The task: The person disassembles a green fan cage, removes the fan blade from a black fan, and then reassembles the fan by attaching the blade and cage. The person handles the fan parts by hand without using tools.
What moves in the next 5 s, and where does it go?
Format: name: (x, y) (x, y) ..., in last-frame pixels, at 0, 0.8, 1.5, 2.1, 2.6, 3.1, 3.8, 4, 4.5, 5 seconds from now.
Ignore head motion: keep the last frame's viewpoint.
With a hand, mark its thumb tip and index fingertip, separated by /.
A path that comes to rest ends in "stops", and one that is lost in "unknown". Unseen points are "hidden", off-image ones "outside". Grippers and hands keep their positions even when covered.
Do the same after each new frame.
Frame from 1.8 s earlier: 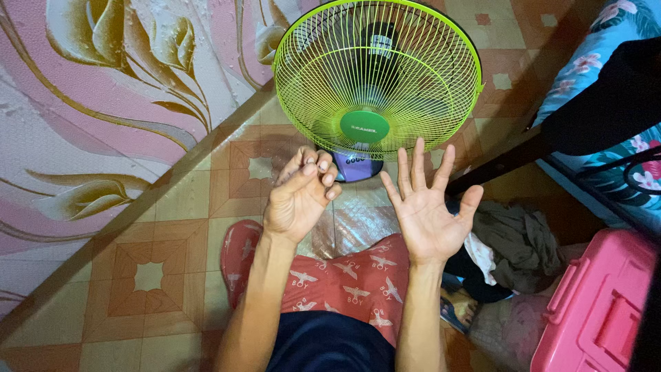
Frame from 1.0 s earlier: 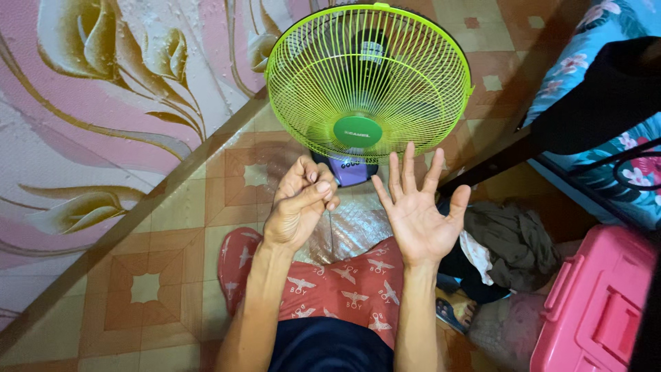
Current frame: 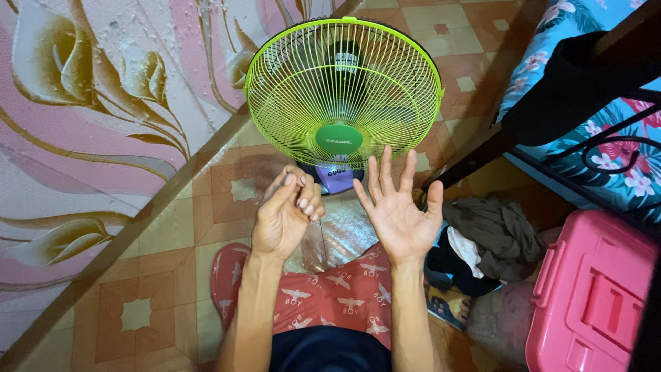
green front fan cage: (344, 94) (344, 94) (343, 101) (342, 105) (342, 110) (345, 105) (349, 112) stops
left hand: (290, 176)/(299, 183) (237, 134)/(248, 136) (246, 79)/(254, 85) (244, 83)/(251, 98) (240, 87)/(252, 105) (247, 95)/(252, 100) (239, 113)/(239, 112) (244, 104)/(249, 106) (247, 101)/(242, 100) (257, 144)/(269, 147)
right hand: (441, 182)/(416, 151) (448, 141)/(435, 135) (442, 88)/(435, 109) (451, 100)/(447, 109) (435, 131)/(428, 135) (444, 93)/(441, 92) (445, 96)/(443, 95) (447, 99)/(440, 102) (456, 110)/(440, 107) (445, 127)/(428, 126)

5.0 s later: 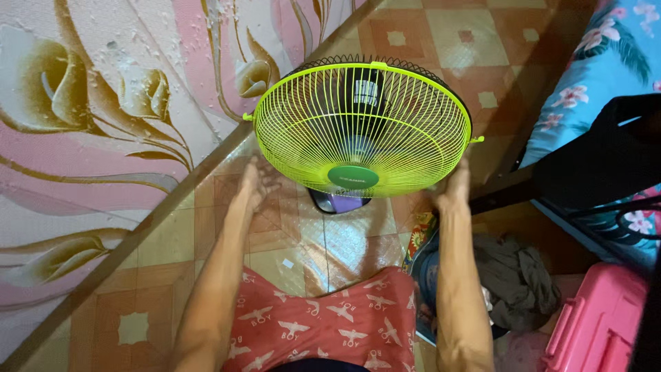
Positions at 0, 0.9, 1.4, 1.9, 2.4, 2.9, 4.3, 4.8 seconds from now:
green front fan cage: (362, 130) (349, 147) (349, 149) (350, 143) (353, 126) (351, 131) (360, 137) (361, 140)
left hand: (255, 156)/(268, 158) (282, 181)/(297, 183) (286, 184)/(301, 187) (253, 170)/(266, 171) (249, 137)/(246, 126) (241, 133)/(244, 126) (240, 154)/(240, 149) (279, 183)/(300, 184)
right hand: (464, 156)/(444, 151) (389, 191)/(379, 190) (391, 193)/(379, 192) (415, 182)/(390, 179) (423, 185)/(401, 178) (435, 181)/(405, 185) (425, 189)/(406, 186) (408, 194)/(382, 192)

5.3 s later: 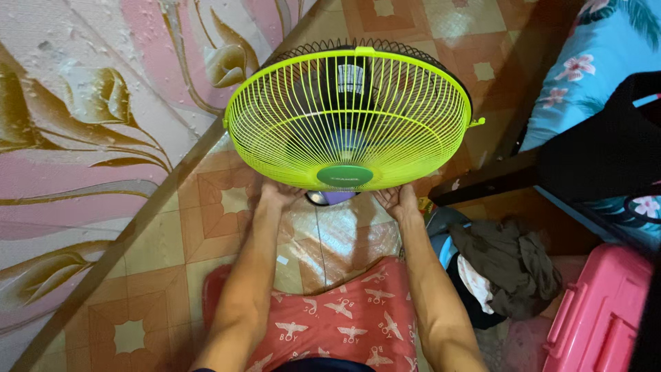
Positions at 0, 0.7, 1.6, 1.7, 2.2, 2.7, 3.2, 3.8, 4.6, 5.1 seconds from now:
green front fan cage: (348, 121) (347, 123) (343, 118) (344, 117) (356, 119) (313, 199) (238, 289) (218, 249) (233, 226) (239, 229)
left hand: (272, 167)/(294, 168) (282, 172)/(287, 178) (268, 168)/(291, 171) (269, 169)/(291, 170) (263, 172)/(290, 173) (205, 212)/(243, 200) (149, 284)/(177, 265) (150, 296)/(176, 284) (190, 284)/(201, 279) (261, 256)/(270, 252)
right hand: (402, 175)/(384, 175) (408, 167)/(388, 172) (398, 176)/(388, 177) (402, 179)/(389, 182) (420, 178)/(398, 173) (411, 211)/(368, 210) (318, 238)/(307, 246) (292, 228)/(281, 228) (298, 243)/(297, 242) (348, 229)/(344, 228)

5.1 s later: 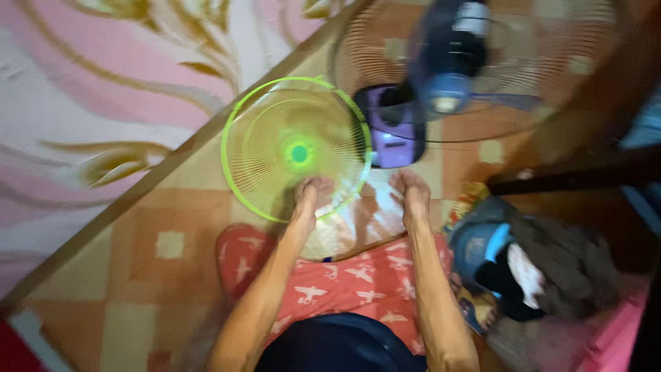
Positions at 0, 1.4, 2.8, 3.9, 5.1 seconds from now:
left hand: (317, 180)/(325, 179) (431, 88)/(432, 85) (430, 95)/(429, 86) (427, 95)/(426, 86) (427, 99)/(426, 91)
right hand: (407, 174)/(401, 172) (454, 105)/(452, 115) (460, 113)/(456, 120) (461, 110)/(457, 118) (470, 115)/(441, 124)

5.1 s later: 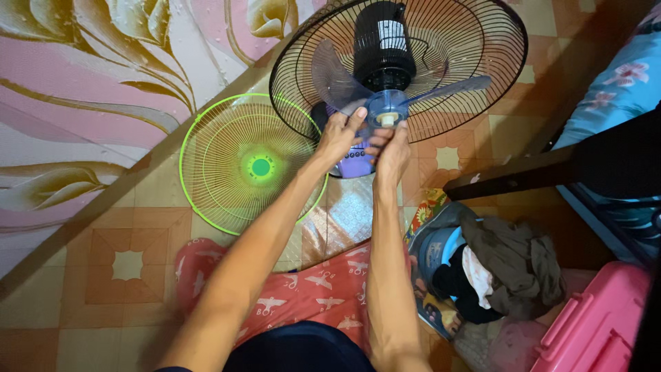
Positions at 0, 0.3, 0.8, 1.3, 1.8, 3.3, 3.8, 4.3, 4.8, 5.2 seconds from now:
translucent blue fan blade: (387, 107) (386, 107) (387, 107) (384, 107) (385, 106) (387, 104) (385, 106) (385, 119) (354, 151) (257, 193)
left hand: (363, 110)/(365, 103) (362, 112)/(367, 104) (364, 111)/(367, 108) (359, 109)/(364, 103) (359, 110)/(364, 102) (362, 107)/(366, 102) (361, 107)/(365, 101) (363, 117)/(370, 111) (329, 147)/(338, 138) (238, 195)/(249, 186)
right hand: (403, 124)/(379, 133) (397, 123)/(375, 131) (400, 122)/(372, 133) (399, 127)/(380, 134) (385, 118)/(386, 130) (389, 121)/(390, 129) (391, 125)/(380, 126) (343, 197)/(335, 204) (315, 203)/(317, 201) (308, 201)/(304, 201)

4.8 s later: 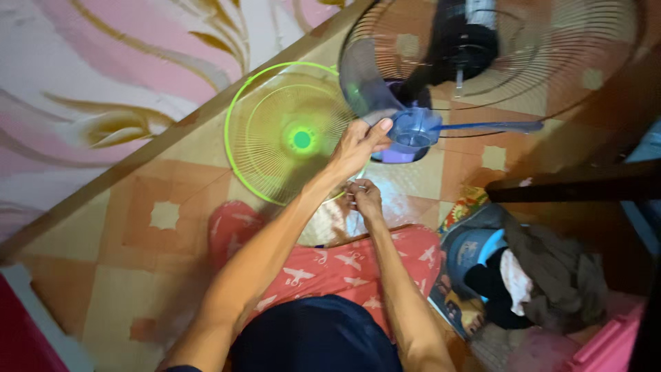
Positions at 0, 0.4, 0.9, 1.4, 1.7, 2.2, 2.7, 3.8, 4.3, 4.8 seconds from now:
translucent blue fan blade: (415, 128) (309, 159) (274, 160) (305, 145) stops
left hand: (386, 122)/(394, 116) (285, 160)/(293, 155) (260, 168)/(267, 170) (285, 159)/(292, 162) (284, 170)/(293, 171) (312, 159)/(322, 159) (355, 61)/(332, 38) (342, 74)/(349, 36) (342, 76)/(344, 39) (343, 72)/(345, 40)
right hand: (351, 184)/(352, 183) (342, 181)/(338, 181) (331, 177)/(329, 180) (326, 170)/(322, 164) (330, 175)/(327, 169) (372, 176)/(371, 172) (474, 85)/(440, 94) (455, 63)/(453, 78) (447, 71)/(470, 83) (486, 56)/(465, 78)

